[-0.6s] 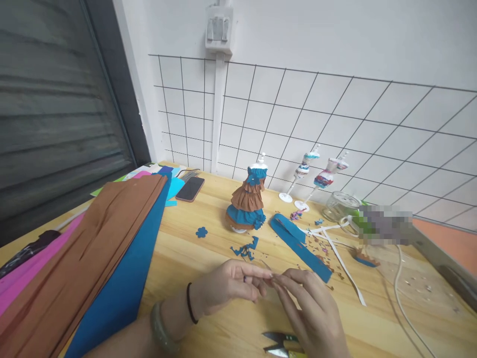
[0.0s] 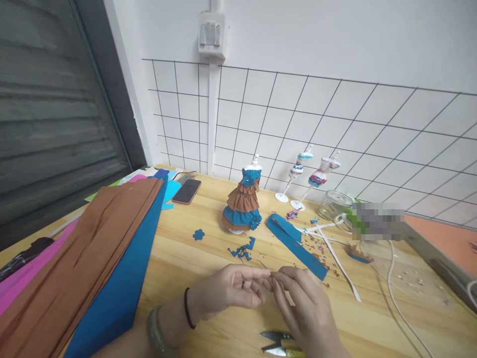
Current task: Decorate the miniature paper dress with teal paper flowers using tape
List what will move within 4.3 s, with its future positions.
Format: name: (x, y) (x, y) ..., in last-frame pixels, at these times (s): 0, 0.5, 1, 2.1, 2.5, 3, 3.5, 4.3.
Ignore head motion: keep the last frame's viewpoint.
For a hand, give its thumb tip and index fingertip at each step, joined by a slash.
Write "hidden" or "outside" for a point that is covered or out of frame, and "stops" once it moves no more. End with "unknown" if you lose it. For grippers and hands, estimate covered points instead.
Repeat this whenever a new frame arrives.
miniature mannequin in teal and brown paper dress: (244, 200) (244, 200) (244, 200) (244, 200) (244, 200) (244, 198) (249, 210) (271, 246)
tiny piece of tape: (271, 274) (271, 273) (264, 279) (267, 274) (267, 268) (268, 262) (282, 243) (297, 212)
left hand: (265, 310)/(276, 279) (262, 296)/(273, 279) (260, 280)/(263, 283) (250, 259)/(251, 274) (239, 216)/(227, 194) (254, 194)/(238, 166) (260, 195)/(248, 169) (297, 221)/(286, 191)
right hand: (279, 283)/(271, 279) (273, 273)/(272, 283) (266, 278)/(264, 288) (270, 275)/(266, 284) (276, 273)/(264, 272) (278, 272)/(265, 265) (288, 262)/(280, 243) (317, 237)/(300, 213)

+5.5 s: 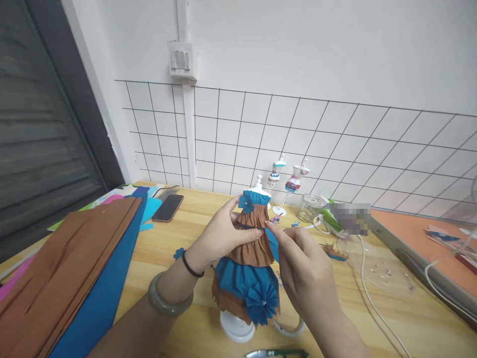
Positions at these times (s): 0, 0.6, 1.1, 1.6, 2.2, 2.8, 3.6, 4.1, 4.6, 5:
miniature mannequin in teal and brown paper dress: (248, 260) (250, 259) (251, 255) (252, 256) (250, 259) (250, 261) (255, 267) stops
left hand: (266, 232)/(258, 204) (267, 233)/(260, 206) (269, 233)/(264, 210) (269, 232)/(265, 211) (263, 226)/(264, 214) (265, 230)/(264, 215) (270, 236)/(272, 221) (269, 234)/(268, 218) (269, 238)/(272, 223) (263, 245)/(267, 226)
right hand: (285, 246)/(268, 222) (279, 245)/(264, 224) (279, 246)/(265, 225) (275, 246)/(265, 227) (273, 248)/(259, 230) (278, 241)/(277, 224) (277, 238)/(279, 217) (276, 237)/(277, 218) stops

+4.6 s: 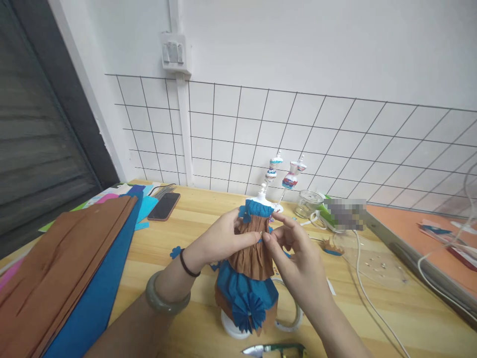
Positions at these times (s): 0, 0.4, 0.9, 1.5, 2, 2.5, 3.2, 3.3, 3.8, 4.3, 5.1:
miniature mannequin in teal and brown paper dress: (249, 264) (250, 261) (252, 265) (251, 263) (249, 263) (249, 263) (248, 260) (248, 260) (248, 259) (212, 210) (214, 207)
left hand: (265, 236)/(268, 220) (259, 243)/(263, 223) (265, 247)/(268, 223) (263, 237)/(269, 221) (263, 237)/(269, 221) (260, 241)/(267, 224) (259, 239)/(266, 220) (259, 240)/(267, 220) (260, 239)/(266, 221) (217, 203)/(214, 189) (210, 215)/(208, 189)
right hand: (269, 235)/(272, 217) (271, 236)/(270, 217) (270, 236)/(270, 218) (268, 237)/(266, 217) (267, 237)/(267, 217) (268, 238)/(266, 218) (267, 238)/(265, 217) (266, 238)/(265, 217) (263, 240)/(265, 215) (260, 237)/(262, 220) (260, 236)/(259, 225)

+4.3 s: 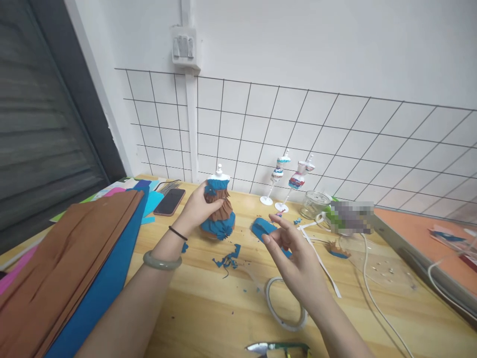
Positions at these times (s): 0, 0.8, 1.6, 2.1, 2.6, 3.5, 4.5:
small teal paper flower: (184, 248) (184, 248) (185, 251) (183, 254) (184, 254) (186, 254) (183, 237)
left hand: (223, 200)/(221, 186) (217, 212)/(215, 186) (186, 246)/(182, 246) (182, 249)/(186, 252) (180, 245)/(185, 248) (184, 257)/(187, 261) (180, 238)/(183, 242)
right hand: (268, 236)/(270, 218) (267, 235)/(266, 224) (226, 273)/(232, 292) (216, 285)/(218, 302) (216, 290)/(217, 305) (213, 293)/(215, 311) (213, 285)/(213, 298)

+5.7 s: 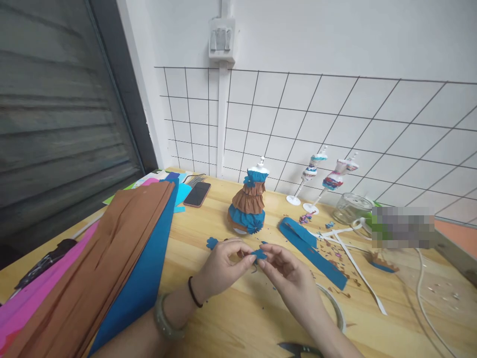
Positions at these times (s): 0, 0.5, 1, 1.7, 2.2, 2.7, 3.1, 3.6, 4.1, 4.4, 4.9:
right hand: (259, 260)/(260, 251) (261, 258)/(258, 258) (260, 258)/(260, 251) (262, 259)/(263, 246) (263, 265)/(259, 250) (263, 269)/(252, 255) (264, 263)/(261, 245) (263, 260)/(262, 244) (261, 258)/(257, 255) (258, 259)/(254, 263) (258, 260)/(254, 267)

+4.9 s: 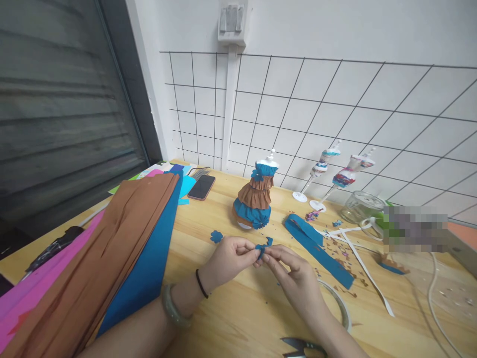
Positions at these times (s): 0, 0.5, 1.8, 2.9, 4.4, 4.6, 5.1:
right hand: (264, 255)/(260, 262) (265, 256)/(260, 262) (267, 253)/(263, 262) (263, 256)/(261, 257) (262, 256)/(257, 254) (263, 256)/(259, 248) (264, 255)/(261, 249)

